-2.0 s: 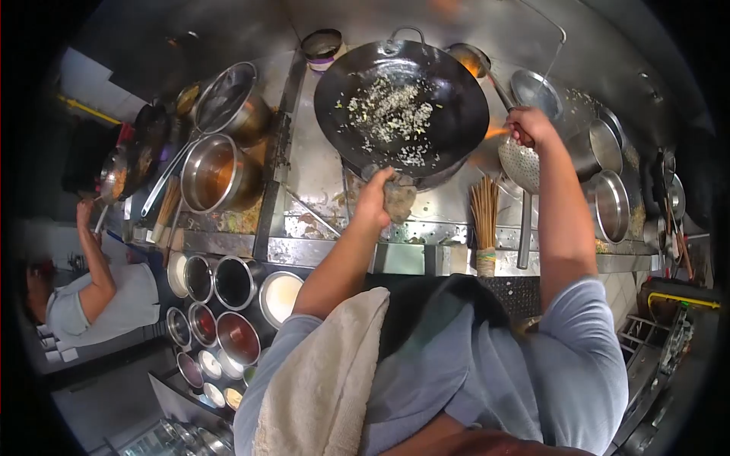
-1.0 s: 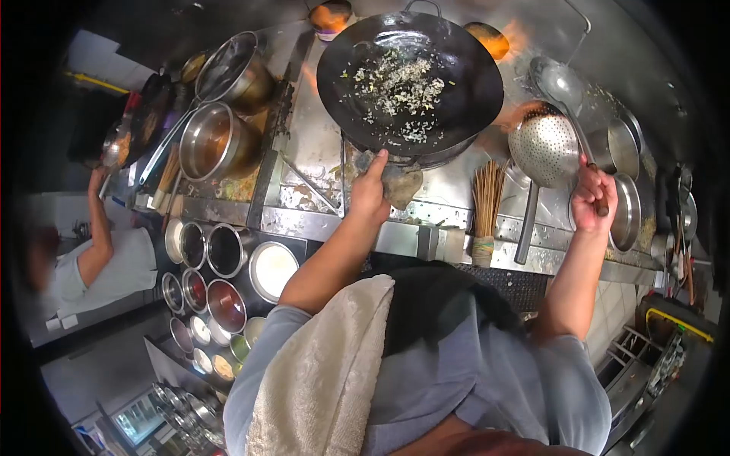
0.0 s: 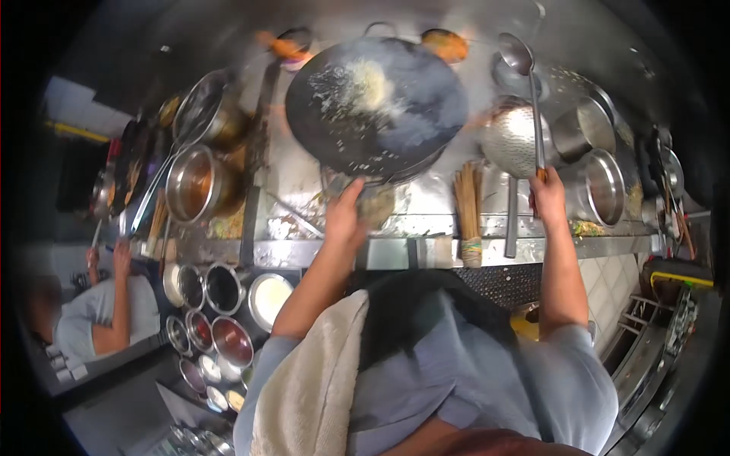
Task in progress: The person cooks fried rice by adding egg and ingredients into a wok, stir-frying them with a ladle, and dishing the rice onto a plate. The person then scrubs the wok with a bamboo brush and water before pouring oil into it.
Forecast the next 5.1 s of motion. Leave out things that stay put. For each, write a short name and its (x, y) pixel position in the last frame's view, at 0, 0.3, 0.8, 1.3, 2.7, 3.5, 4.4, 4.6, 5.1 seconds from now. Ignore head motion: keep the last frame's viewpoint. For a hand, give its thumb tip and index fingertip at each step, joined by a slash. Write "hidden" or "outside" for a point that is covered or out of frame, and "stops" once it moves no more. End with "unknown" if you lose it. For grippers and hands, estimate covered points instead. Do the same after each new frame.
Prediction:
long steel ladle with wooden grip: (535, 105) (545, 104) (542, 115) (470, 183) (313, 134) (314, 131) (322, 132) (346, 137) (317, 139)
bamboo wok brush: (469, 214) (469, 214) (469, 214) (469, 214) (397, 92) (405, 108) (424, 32) (434, 63) (422, 70)
small grey rag: (374, 205) (364, 240) (391, 250) (383, 252) stops
left hand: (360, 180)/(364, 173) (378, 225)/(373, 214) (384, 238)/(374, 214) (392, 210)/(393, 196) (252, 178)/(275, 151) (258, 183)/(278, 152) (265, 173)/(256, 166) (293, 211)/(288, 213) (294, 227)/(288, 228)
right hand: (532, 176)/(535, 173) (545, 122)/(547, 125) (577, 155)/(557, 146) (506, 263)/(491, 242) (417, 90)/(419, 91) (430, 98)/(433, 100) (451, 66)/(450, 26) (481, 83)/(466, 47) (451, 109)/(444, 66)

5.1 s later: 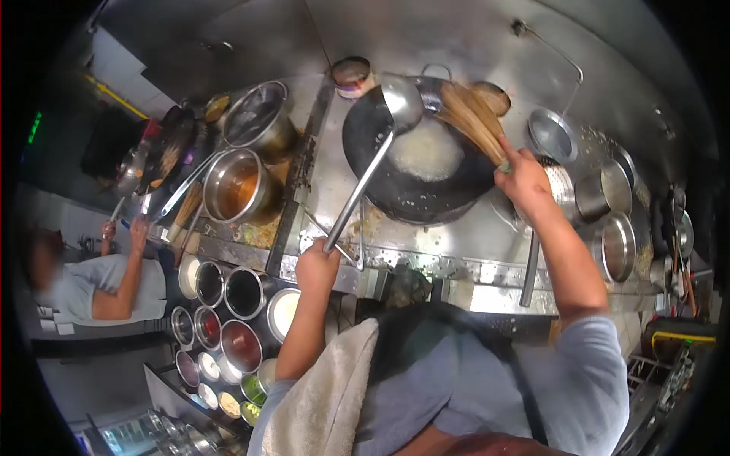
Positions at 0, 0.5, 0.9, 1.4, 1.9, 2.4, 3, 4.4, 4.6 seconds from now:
long steel ladle with wooden grip: (371, 171) (371, 195) (349, 184) (338, 204) (365, 231) (368, 237) (314, 196) (325, 223) (330, 212)
bamboo wok brush: (477, 125) (475, 75) (489, 111) (479, 123) (492, 73) (426, 114) (455, 142) (411, 181) (448, 159)
left hand: (335, 250)/(328, 249) (326, 275)/(320, 279) (344, 277)/(337, 285) (329, 290)/(323, 297) (315, 299)/(308, 298) (325, 315)/(321, 318) (349, 298)/(349, 300) (344, 275)/(343, 276) (349, 267)/(342, 268)
right hand: (499, 167)/(499, 127) (511, 152)/(502, 111) (484, 189)/(504, 141) (517, 165)/(504, 120) (535, 160)/(535, 107) (510, 170)/(483, 122) (472, 179)/(474, 151) (451, 193)/(434, 171) (468, 173)/(457, 158)

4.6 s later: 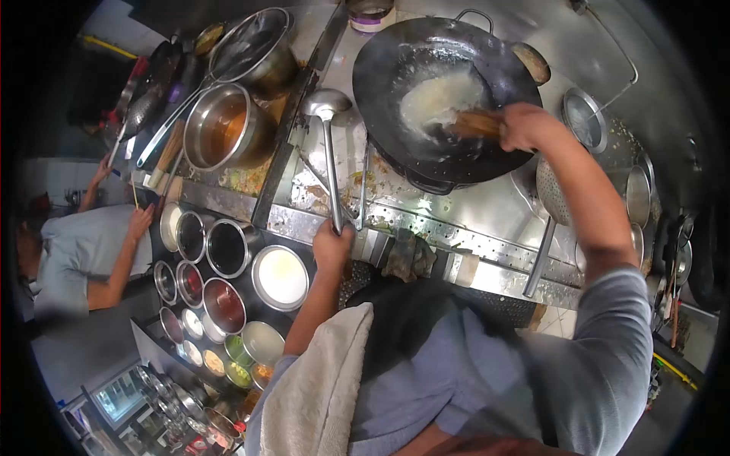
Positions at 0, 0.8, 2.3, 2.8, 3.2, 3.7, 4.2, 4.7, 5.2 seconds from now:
bamboo wok brush: (481, 123) (490, 126) (484, 151) (474, 103) (468, 120) (458, 81) (461, 117) (489, 99) (459, 124)
small grey rag: (407, 255) (400, 233) (424, 208) (426, 209) (423, 219) (431, 201) stops
left hand: (346, 227)/(338, 226) (404, 236)/(394, 226) (399, 191)/(418, 184) (407, 189)/(414, 184) (403, 195)/(424, 195) (410, 172)/(417, 176) (416, 171)/(421, 169) (419, 172)/(425, 174) (420, 171)/(427, 175)
right hand: (503, 146)/(491, 123) (520, 140)/(516, 125) (531, 177)/(508, 141) (502, 136)/(489, 106) (492, 136)/(489, 123) (485, 110)/(485, 109) (492, 134)/(490, 131) (511, 108)/(510, 108) (484, 135)/(491, 124)

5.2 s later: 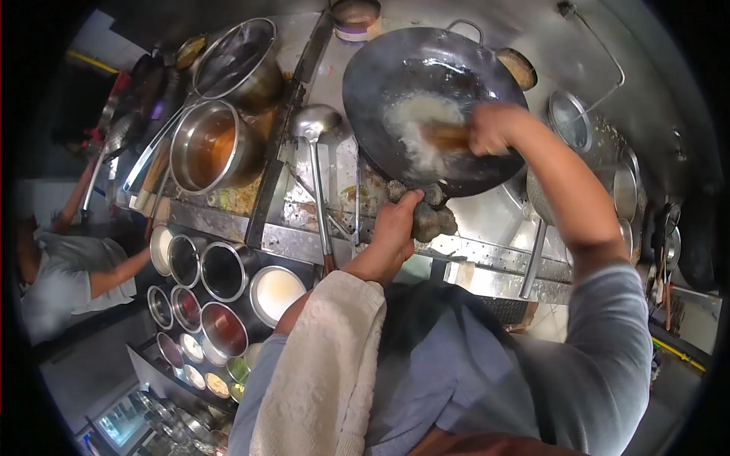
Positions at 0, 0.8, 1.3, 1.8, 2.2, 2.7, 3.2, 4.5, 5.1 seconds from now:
black two-handled wok: (436, 112) (440, 113) (443, 112) (445, 138) (454, 164) (518, 179) (426, 152) (440, 111) (441, 111)
bamboo wok brush: (454, 137) (460, 145) (511, 190) (519, 282) (594, 229) (540, 172) (536, 145) (432, 145) (483, 116)
small grey rag: (429, 214) (433, 217) (429, 214) (415, 252) (413, 281) (499, 265) (372, 266) (434, 217) (403, 230)
left hand: (421, 189)/(426, 191) (426, 190)/(431, 190) (423, 187)/(423, 186) (408, 228)/(410, 224) (408, 254)/(405, 257) (505, 286)/(485, 259) (360, 237)/(363, 230) (422, 193)/(419, 186) (404, 237)/(403, 219)
right hand: (480, 148)/(485, 136) (484, 146)/(484, 132) (518, 248)/(533, 211) (505, 320)/(512, 301) (580, 268)/(582, 242) (542, 212)/(549, 188) (540, 196)/(565, 158) (467, 162)/(451, 132) (496, 140)/(486, 111)

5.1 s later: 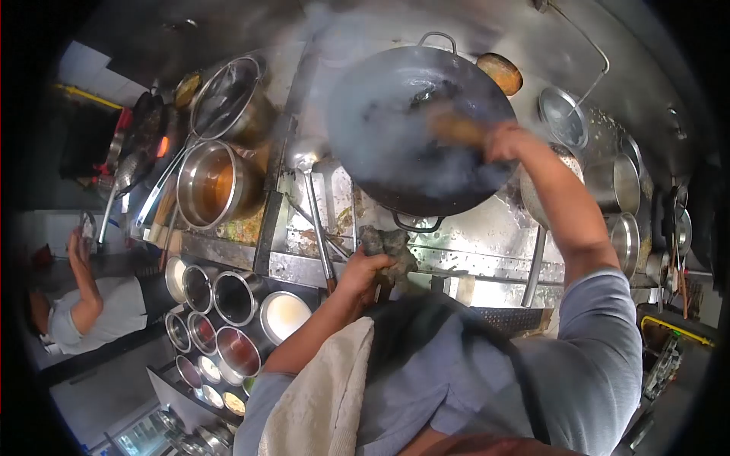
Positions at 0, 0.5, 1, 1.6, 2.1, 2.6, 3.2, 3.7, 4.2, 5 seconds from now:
bamboo wok brush: (465, 130) (442, 148) (442, 77) (476, 171) (472, 186) (402, 164) (481, 106) (494, 117) (468, 180) (434, 110)
small grey rag: (392, 253) (411, 248) (414, 246) (416, 246) (419, 249) (416, 248) (416, 249) (417, 248) (417, 245) (412, 239)
left hand: (392, 260)/(392, 242) (399, 249)/(404, 239) (401, 253)/(403, 249) (408, 246)/(411, 226) (408, 247)/(407, 228) (405, 243)/(408, 243) (406, 244)/(409, 236) (409, 242)/(410, 230) (411, 243)/(413, 223) (408, 228)/(402, 214)
right hand: (481, 153)/(469, 124) (461, 165)/(449, 130) (435, 124)/(450, 97) (511, 194)/(496, 154) (515, 157)/(501, 123) (442, 178)/(429, 144) (492, 140)/(491, 107) (507, 143)/(502, 108) (495, 187)/(475, 154) (443, 153)/(450, 115)

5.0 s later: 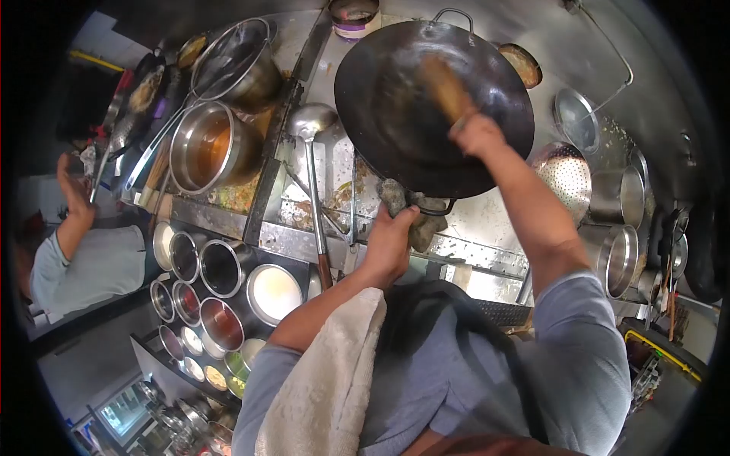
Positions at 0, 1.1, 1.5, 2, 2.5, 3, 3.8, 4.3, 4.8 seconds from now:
bamboo wok brush: (449, 91) (400, 100) (486, 67) (524, 49) (560, 100) (490, 244) (494, 252) stops
small grey rag: (416, 221) (416, 223) (416, 224) (405, 249) (418, 284) (390, 298) (572, 331) (618, 289) (619, 283)
steel pot of oil: (610, 259) (610, 259) (610, 259) (610, 259) (610, 259) (610, 259) (610, 259) (636, 302) (621, 278)
left hand: (414, 208)/(407, 193) (414, 212)/(407, 195) (413, 215)/(409, 196) (401, 260)/(399, 238) (406, 296)/(413, 268) (392, 300)/(392, 279) (489, 334)/(502, 317) (477, 320)/(483, 308) (438, 317)/(440, 306)
right hand: (456, 136)/(466, 98) (418, 137)/(427, 100) (482, 117)/(496, 83) (516, 102)/(532, 69) (547, 149)/(569, 122) (479, 289)/(499, 274) (575, 347)/(578, 336) (625, 293)/(619, 294) (620, 277)/(616, 279)

